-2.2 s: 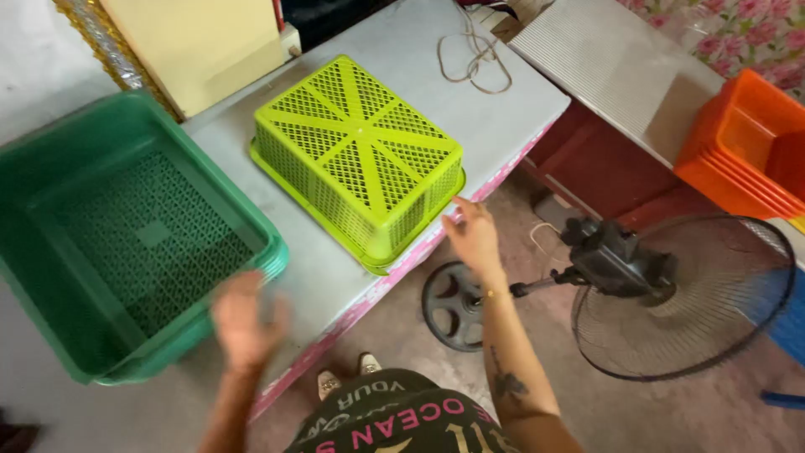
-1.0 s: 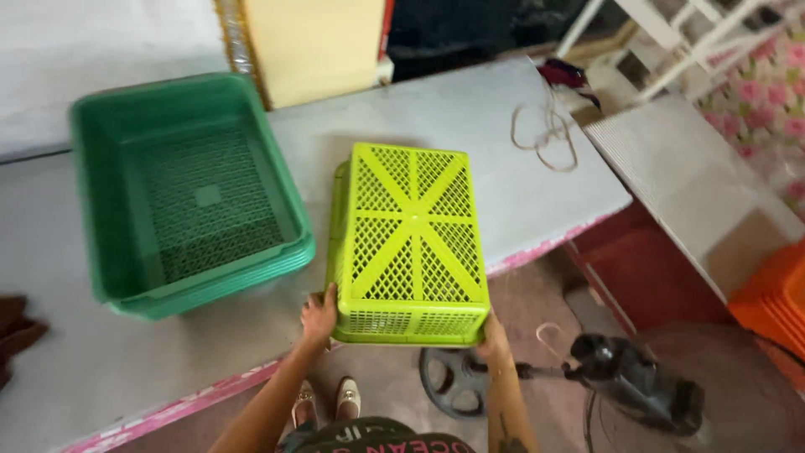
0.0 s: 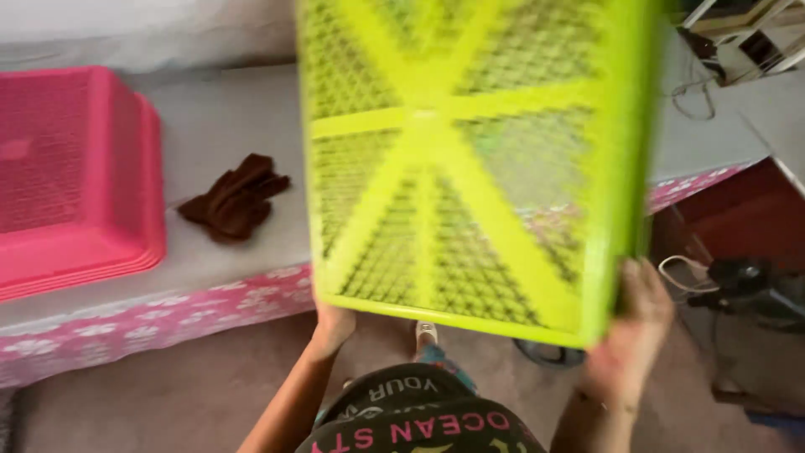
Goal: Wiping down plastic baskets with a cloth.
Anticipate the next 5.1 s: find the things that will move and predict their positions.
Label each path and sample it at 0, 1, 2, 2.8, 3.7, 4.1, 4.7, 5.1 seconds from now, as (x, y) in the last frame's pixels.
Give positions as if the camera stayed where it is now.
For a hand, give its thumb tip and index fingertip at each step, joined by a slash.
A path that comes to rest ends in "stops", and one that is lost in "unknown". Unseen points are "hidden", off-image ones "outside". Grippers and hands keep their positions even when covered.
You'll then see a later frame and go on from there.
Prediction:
lime green plastic basket: (465, 145) (266, 129) (251, 125) stops
stack of green plastic baskets: (429, 77) (429, 77) (429, 77) (435, 98) (604, 115) (593, 101) (632, 79) (632, 79)
brown cloth: (234, 199) (234, 199) (234, 199) (234, 199) (234, 199) (234, 199) (234, 199) (252, 200)
left hand: (367, 253)/(362, 227) (191, 145)/(180, 138) (387, 152)/(385, 159) unknown
right hand: (628, 266)/(624, 275) (196, 155)/(202, 140) (473, 125)/(499, 90) (515, 139)/(512, 122) (679, 180)/(697, 167) (665, 162)/(682, 151) (518, 109)/(562, 68) (324, 212)/(318, 196)

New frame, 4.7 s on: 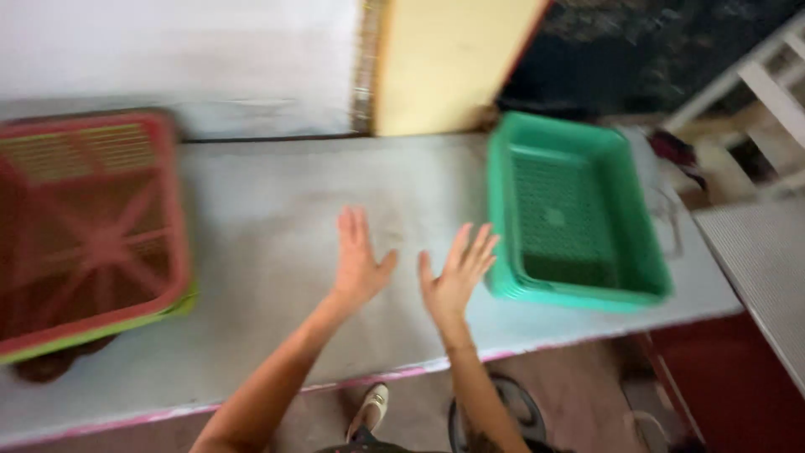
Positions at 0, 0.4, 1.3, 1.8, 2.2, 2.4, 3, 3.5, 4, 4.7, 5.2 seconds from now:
lime green plastic basket: (101, 258) (101, 258) (103, 242) (174, 286) (97, 259) stops
red plastic basket: (88, 233) (88, 233) (40, 235) (104, 305) (79, 309) (135, 287) (100, 253) (76, 255) outside (197, 194) (322, 235)
brown cloth: (57, 361) (88, 354) (139, 342) (202, 326) outside outside (11, 255) (57, 271) outside (37, 333) (327, 341)
left hand: (391, 257)/(359, 213) (144, 331)/(108, 286) (93, 322)/(74, 311) (153, 411)/(135, 394) (31, 361)/outside (64, 312)/(21, 287) (39, 280)/(21, 249) (24, 284)/(3, 253) outside (115, 276)/(91, 267) (255, 315)/(243, 315)
right hand: (423, 259)/(466, 229) (186, 357)/(181, 339) (220, 351)/(218, 340) (332, 238)/(330, 220) (42, 234)/(30, 178) (57, 325)/(63, 277) (94, 282)/(79, 258) (108, 307)/(93, 294) outside/(31, 285) (134, 333)/(145, 293) (294, 351)/(317, 320)

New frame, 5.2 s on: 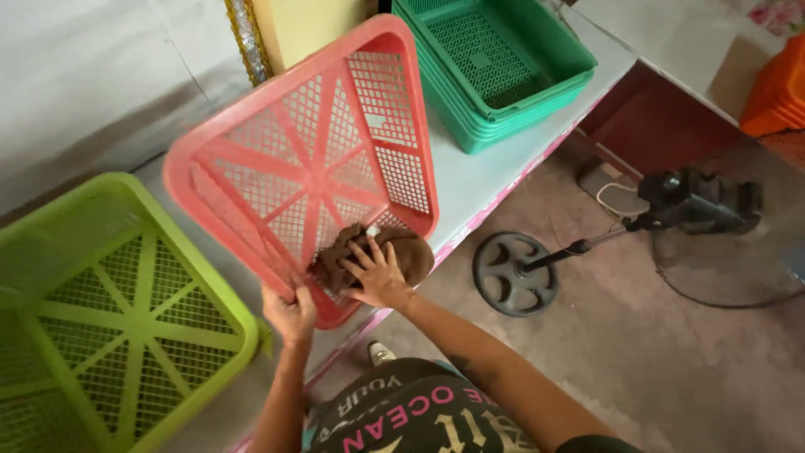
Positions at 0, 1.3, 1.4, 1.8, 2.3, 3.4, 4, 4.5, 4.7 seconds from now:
red plastic basket: (312, 176) (389, 178) (373, 169) (372, 192) (332, 195) (381, 176) (356, 192) (379, 180) (360, 202)
brown cloth: (374, 258) (336, 188) (318, 249) (314, 27) (397, 61) (281, 225) (473, 98) (370, 288) (365, 311)
left hand: (291, 282)/(280, 288) (299, 257)/(301, 201) (287, 256)/(277, 205) (286, 272)/(271, 217) (287, 284)/(255, 269) (277, 283)/(279, 289) (257, 256)/(222, 244) (262, 209)/(311, 197) (287, 249)/(308, 257)
right hand: (342, 294)/(343, 262) (333, 192)/(312, 186) (303, 262)/(292, 250) (327, 99)/(321, 50) (373, 77)/(401, 16) (310, 260)/(304, 218) (478, 93)/(481, 81) (391, 292)/(393, 294) (385, 320)/(370, 284)

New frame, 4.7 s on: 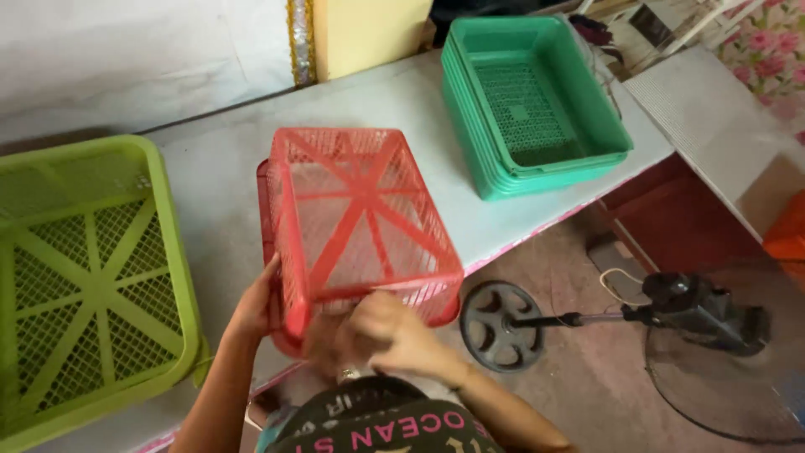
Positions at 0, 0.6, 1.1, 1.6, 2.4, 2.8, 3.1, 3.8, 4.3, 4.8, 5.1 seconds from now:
red plastic basket: (361, 226) (323, 242) (323, 242) (323, 242) (323, 242) (323, 242) (323, 242) (312, 250) (334, 211) (307, 124) (341, 168)
brown cloth: (337, 342) (354, 244) (372, 176) (287, 197) (360, 168) (362, 317) (410, 264) (402, 274) (438, 273) (337, 265) (349, 39)
left hand: (278, 256)/(297, 267) (274, 267)/(252, 248) (273, 267)/(254, 245) (270, 270)/(252, 247) (299, 268)/(263, 244) (288, 273)/(252, 248) (228, 320)/(220, 304) (233, 324)/(234, 319) (271, 273)/(268, 244) (281, 245)/(289, 237) (308, 281)/(323, 277)
right hand: (355, 357)/(349, 315) (350, 279)/(342, 257) (369, 191)/(359, 179) (294, 195)/(293, 199) (355, 182)/(348, 163) (367, 328)/(359, 307) (396, 285)/(403, 264) (391, 281)/(399, 258) (436, 257)/(440, 244) (338, 294)/(323, 260) (342, 89)/(338, 41)

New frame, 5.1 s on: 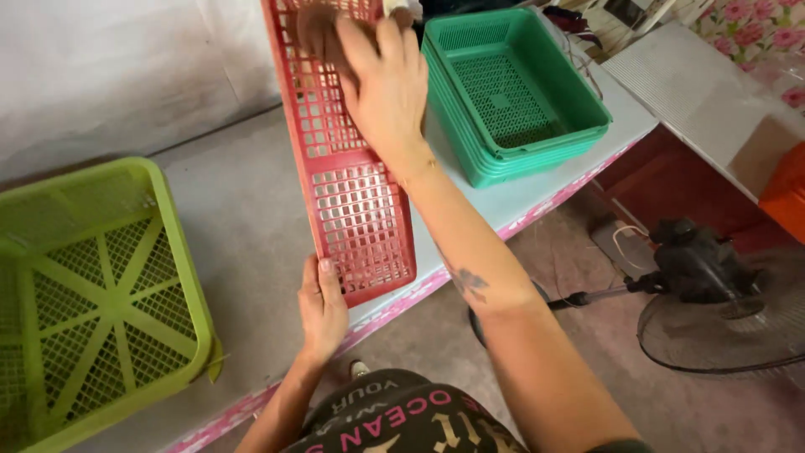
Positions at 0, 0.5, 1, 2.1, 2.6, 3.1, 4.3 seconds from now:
red plastic basket: (346, 157) (266, 166) (336, 166) (337, 184) (384, 170) (363, 196) (357, 240)
brown cloth: (342, 35) (316, 290) (380, 106) (318, 216) (486, 92) (324, 269) (385, 142)
left hand: (325, 262)/(339, 259) (236, 230)/(245, 226) (335, 251)/(324, 240) (291, 236)/(284, 266) (303, 282)/(310, 280) (281, 264)/(279, 271) (278, 278)/(270, 290)
right hand: (340, 83)/(332, 37) (320, 307)/(301, 293) (362, 165)/(385, 120) (325, 253)/(324, 230) (479, 96)/(479, 100) (322, 299)/(316, 284) (396, 163)/(401, 153)

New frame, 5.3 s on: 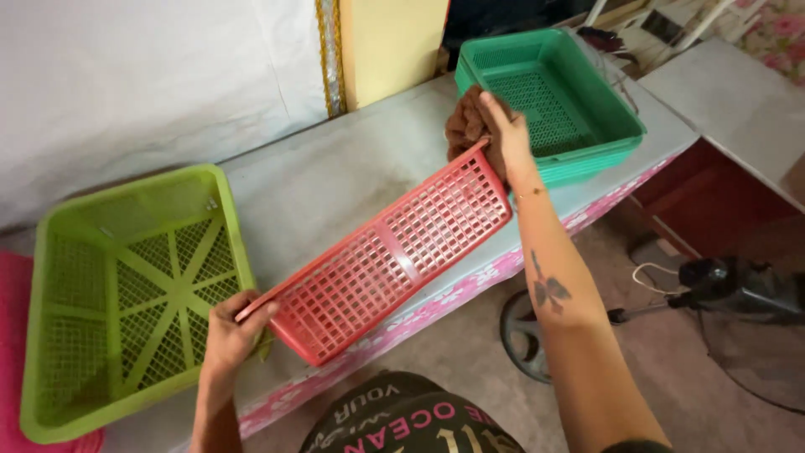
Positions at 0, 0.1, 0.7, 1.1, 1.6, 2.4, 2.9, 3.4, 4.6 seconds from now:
red plastic basket: (384, 254) (393, 255) (421, 253) (404, 282) (389, 290) (348, 237) (347, 236) (333, 208) (338, 199)
brown cloth: (475, 126) (487, 116) (297, 276) (530, 164) (343, 292) (347, 268) (383, 142) (415, 173) (367, 257)
left hand: (279, 304)/(275, 311) (282, 314)/(283, 300) (327, 284)/(319, 286) (297, 272)/(303, 276) (231, 283)/(294, 238) (196, 208)/(220, 224) (311, 128)/(291, 81) (362, 126)/(314, 73) (361, 118)/(320, 65)
right hand: (482, 95)/(476, 99) (491, 82)/(497, 107) (262, 309)/(311, 282) (530, 130)/(540, 140) (295, 354)/(291, 318) (300, 299)/(308, 277) (364, 159)/(385, 133) (407, 200)/(414, 171) (364, 278)/(366, 243)

